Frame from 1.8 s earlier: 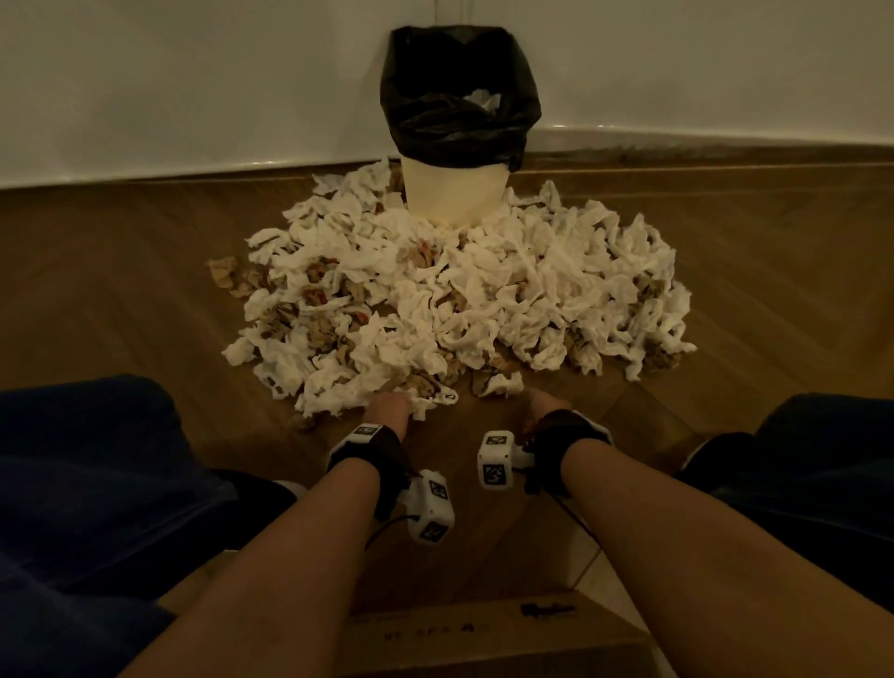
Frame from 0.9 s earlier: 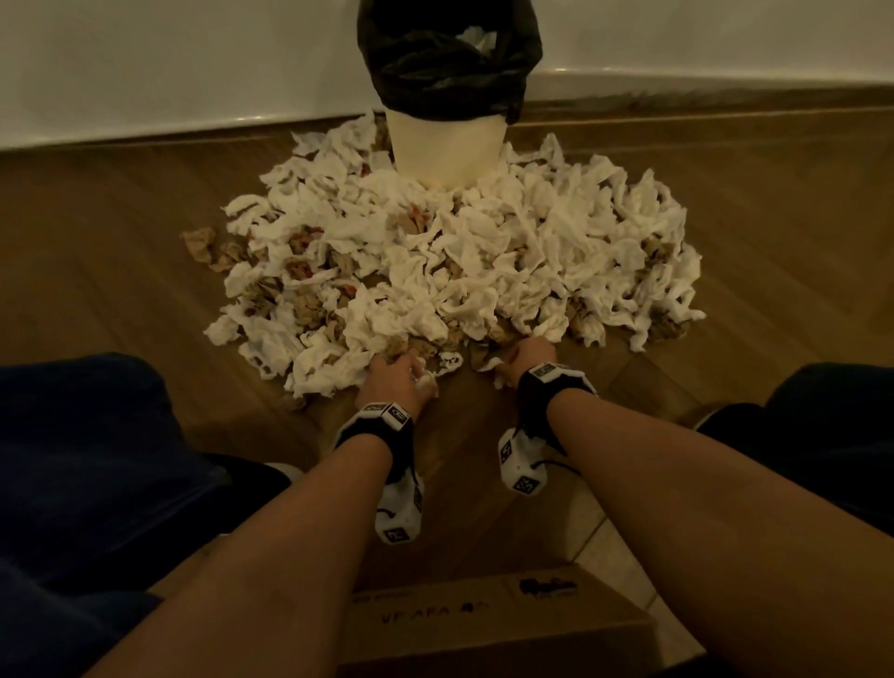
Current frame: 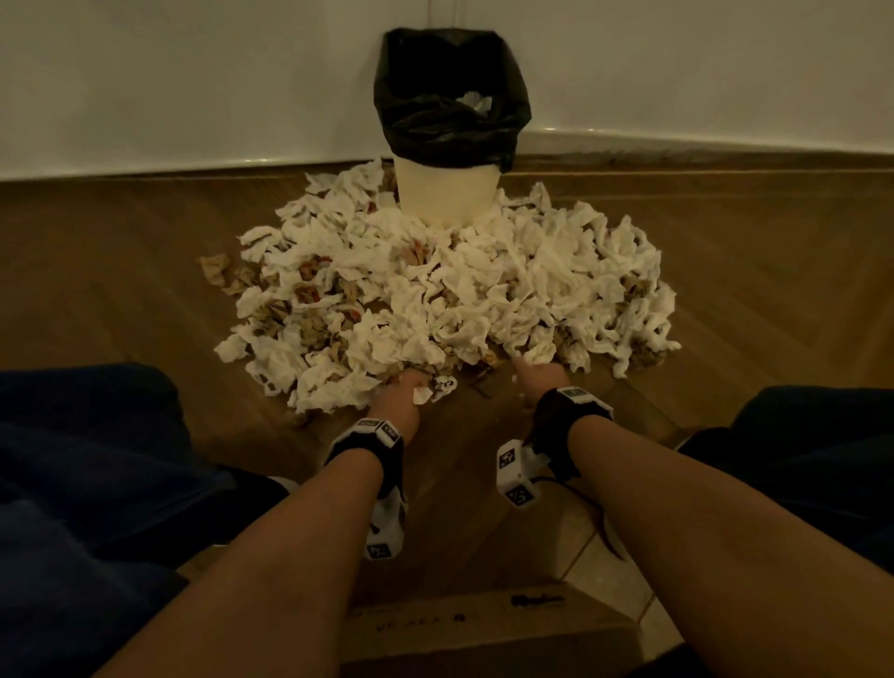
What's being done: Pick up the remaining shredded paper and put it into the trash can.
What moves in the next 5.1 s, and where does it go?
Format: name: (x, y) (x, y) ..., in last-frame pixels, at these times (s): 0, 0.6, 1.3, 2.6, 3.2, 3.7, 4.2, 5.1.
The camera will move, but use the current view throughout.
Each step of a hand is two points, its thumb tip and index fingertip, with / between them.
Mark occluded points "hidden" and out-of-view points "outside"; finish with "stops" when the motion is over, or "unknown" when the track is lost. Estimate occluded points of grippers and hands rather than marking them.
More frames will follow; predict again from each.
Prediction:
small white paper wad: (420, 396) hidden hidden (398, 41) (402, 71) hidden hidden hidden
crumpled white paper scrap: (515, 379) hidden hidden hidden hidden (479, 77) hidden hidden
left hand: (402, 401)/(417, 384) (399, 372)/(411, 361) (410, 357)/(403, 397) (403, 52)/(396, 24) (410, 81)/(403, 56) (412, 68)/(394, 8) (407, 118)/(421, 110) (444, 398)/(453, 371)
right hand: (516, 354)/(514, 385) (509, 409)/(519, 414) (496, 414)/(507, 430) (504, 43)/(509, 56) (490, 69)/(501, 81) (515, 26)/(495, 46) (536, 57)/(514, 92) (474, 369)/(496, 339)

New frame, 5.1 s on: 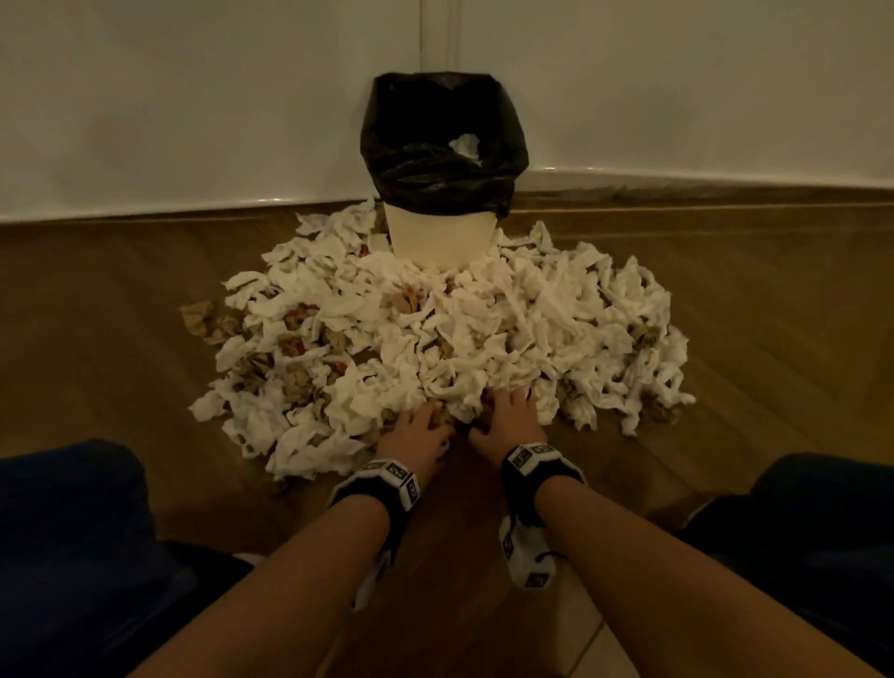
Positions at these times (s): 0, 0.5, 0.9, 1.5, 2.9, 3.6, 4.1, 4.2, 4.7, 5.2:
white paper scrap with black print: hidden hidden (437, 438) (439, 423) (415, 78) hidden hidden hidden hidden hidden
brown paper scrap: (474, 436) (472, 435) (480, 440) (487, 428) (516, 89) hidden hidden hidden hidden hidden
short white paper strip: hidden hidden hidden hidden hidden hidden (460, 406) (460, 406) (460, 406) (476, 422)
left hand: (437, 459)/(448, 427) (439, 447)/(439, 434) (424, 452)/(434, 419) (442, 411)/(438, 397) (408, 67)/(408, 46) (413, 102)/(395, 79) (406, 284)/(426, 285) (417, 321)/(433, 322) (414, 392)/(428, 377) (420, 395)/(439, 377)
right hand: (470, 428)/(494, 392) (470, 448)/(477, 413) (481, 452)/(481, 420) (489, 431)/(483, 416) (514, 89)/(522, 77) (506, 130)/(505, 124) (515, 304)/(493, 301) (496, 336)/(485, 331) (447, 426)/(464, 377) (505, 428)/(499, 409)

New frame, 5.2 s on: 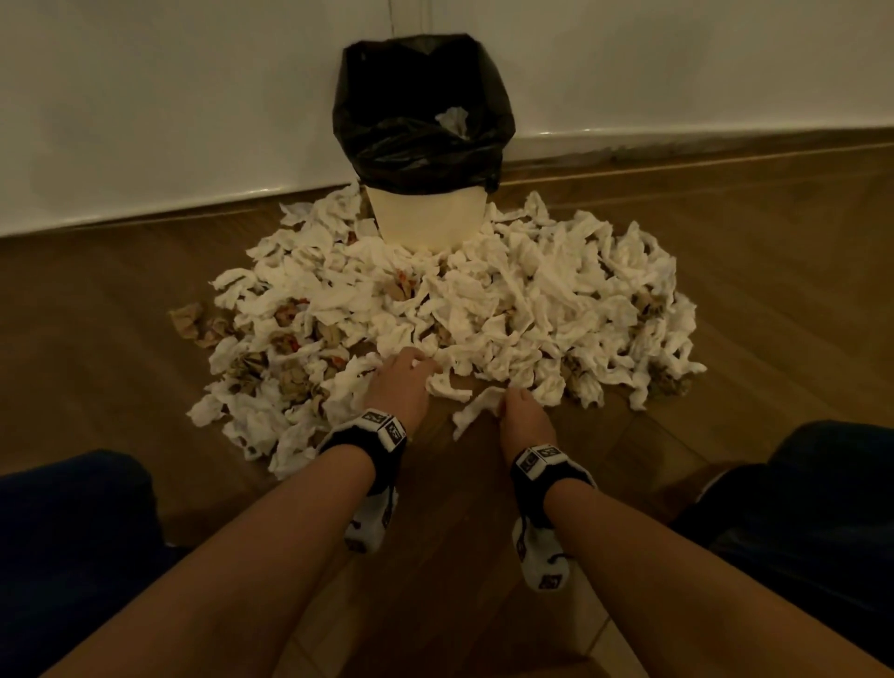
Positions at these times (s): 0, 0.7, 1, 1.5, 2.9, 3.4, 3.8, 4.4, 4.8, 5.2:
short white paper strip: (478, 410) (496, 423) (518, 462) hidden (549, 420) (525, 254) (502, 87) (494, 55) hidden hidden
long white paper strip: (444, 384) (444, 384) (442, 384) (429, 373) (418, 340) (385, 339) (371, 317) (375, 329) (395, 289) (374, 169)
left hand: (420, 385)/(438, 365) (424, 400)/(429, 370) (417, 392)/(417, 361) (412, 367)/(418, 353) (398, 338)/(378, 313) (409, 375)/(364, 312) (374, 300)/(374, 304) (372, 320)/(382, 347) (383, 277)/(383, 244) (352, 122)/(374, 110)
right hand: (510, 412)/(503, 393) (516, 397)/(512, 385) (530, 422)/(517, 407) (507, 382)/(507, 409) (541, 321)/(536, 339) (534, 321)/(534, 304) (509, 116)/(502, 131) (470, 75)/(483, 55) (530, 211)/(516, 204) (505, 346)/(524, 326)

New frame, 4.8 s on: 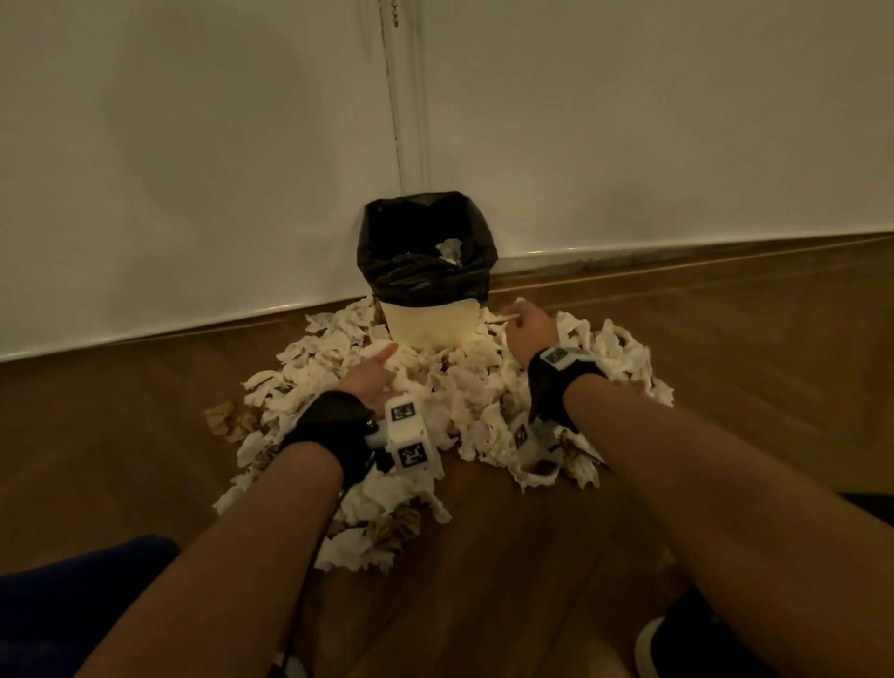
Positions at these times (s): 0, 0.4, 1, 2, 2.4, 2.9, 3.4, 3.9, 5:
long white paper strip: (405, 383) (390, 294) (429, 238) (452, 288) (452, 288) (452, 288) (452, 288) (452, 288) (447, 276)
clump of white shredded paper: hidden hidden hidden hidden (513, 403) (493, 369) (478, 363) (469, 368) (462, 301)
bunch of white paper shreds: hidden hidden hidden hidden hidden hidden hidden (432, 460) (369, 278)
left hand: (396, 374)/(395, 347) (374, 261)/(391, 253) (422, 216)/(421, 212) (394, 212)/(402, 198) (399, 326)/(414, 316) (424, 457)/(421, 439) (454, 513)/(445, 465) (414, 445)/(419, 447) (354, 286)/(361, 284)
right hand: (514, 317)/(503, 311) (504, 431)/(519, 412) (496, 449)/(503, 440) (508, 397)/(501, 391) (524, 386)/(510, 383) (488, 343)/(496, 356) (473, 336)/(474, 345) (480, 362)/(470, 343) (447, 278)/(447, 284)

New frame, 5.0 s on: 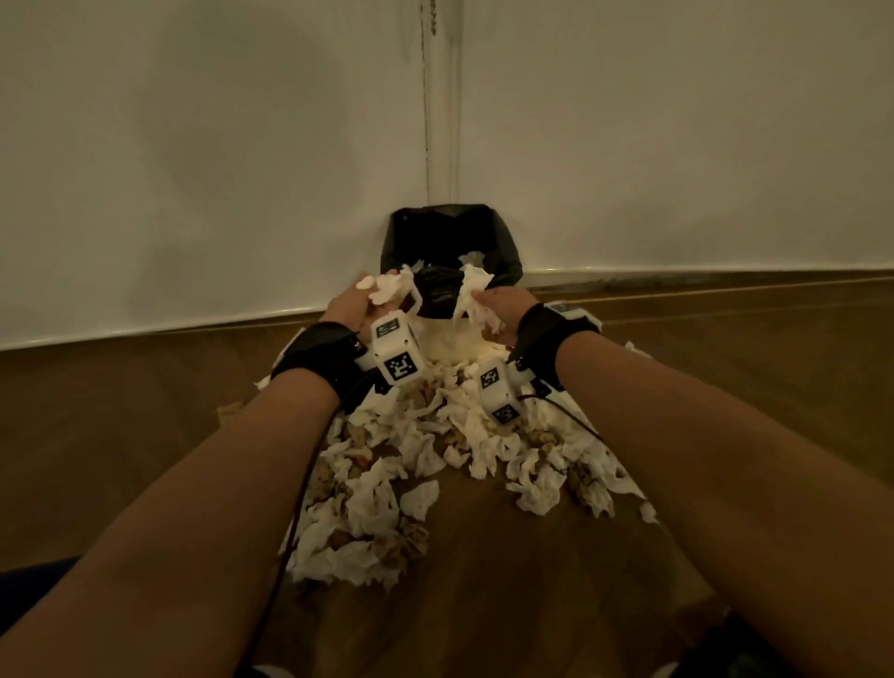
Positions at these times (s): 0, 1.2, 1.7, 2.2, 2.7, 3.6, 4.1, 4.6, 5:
long white paper strip: (471, 291) (476, 243) hidden hidden hidden hidden hidden hidden hidden
clump of white shredded paper: (483, 316) (474, 258) (464, 256) stops
bunch of white paper shreds: (391, 287) (419, 239) (421, 262) stops
small white paper scrap: hidden hidden hidden hidden hidden (395, 465) (392, 466) (406, 435) (422, 354)
crumpled white paper wad: hidden hidden hidden (456, 455) (456, 455) (425, 449) (438, 471) (466, 463) (494, 347)
left hand: (377, 295)/(383, 293) (410, 229)/(407, 239) (401, 240)/(413, 234) (432, 410)/(447, 415) (428, 513)/(438, 495) (372, 444)/(387, 447) (372, 468)/(378, 434) (385, 435)/(397, 409) (429, 358)/(424, 347)
right hand: (471, 292)/(470, 298) (482, 212)/(465, 234) (532, 247)/(516, 242) (538, 407)/(519, 412) (489, 475)/(471, 471) (440, 477)/(414, 455) (435, 497)/(438, 472) (481, 467)/(488, 476) (501, 349)/(493, 336)

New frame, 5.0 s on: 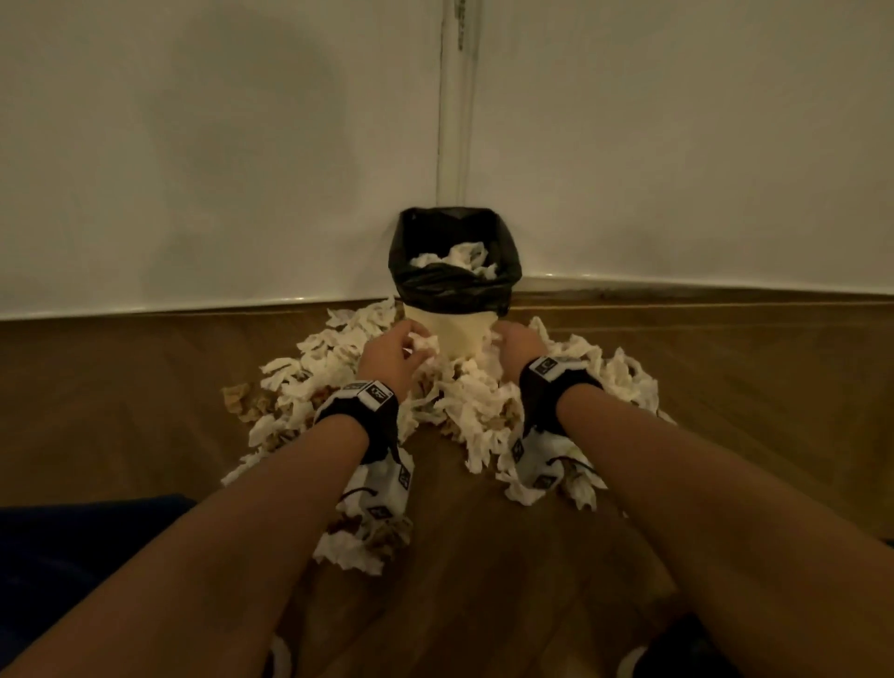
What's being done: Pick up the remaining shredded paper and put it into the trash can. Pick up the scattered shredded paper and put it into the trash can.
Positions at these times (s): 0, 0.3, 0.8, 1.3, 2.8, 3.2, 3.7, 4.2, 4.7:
small white paper scrap: (425, 344) (433, 244) hidden hidden hidden hidden hidden hidden hidden
crumpled white paper wad: (492, 343) (499, 238) (475, 249) (471, 259) stops
white paper shred: hidden hidden hidden hidden (470, 434) (470, 434) (454, 438) (445, 456) (427, 423)
left hand: (431, 347)/(427, 337) (435, 244)/(435, 233) (434, 249)/(430, 224) (451, 326)/(465, 323) (461, 496)/(477, 481) (463, 479)/(464, 475) (436, 462)/(443, 463) (439, 425)/(434, 447) (417, 426)/(422, 417)
right hand: (498, 344)/(491, 332) (490, 248)/(504, 239) (463, 256)/(496, 233) (515, 315)/(509, 315) (537, 501)/(530, 489) (529, 492)/(533, 519) (527, 496)/(530, 510) (522, 494)/(521, 508) (516, 495)/(518, 480)

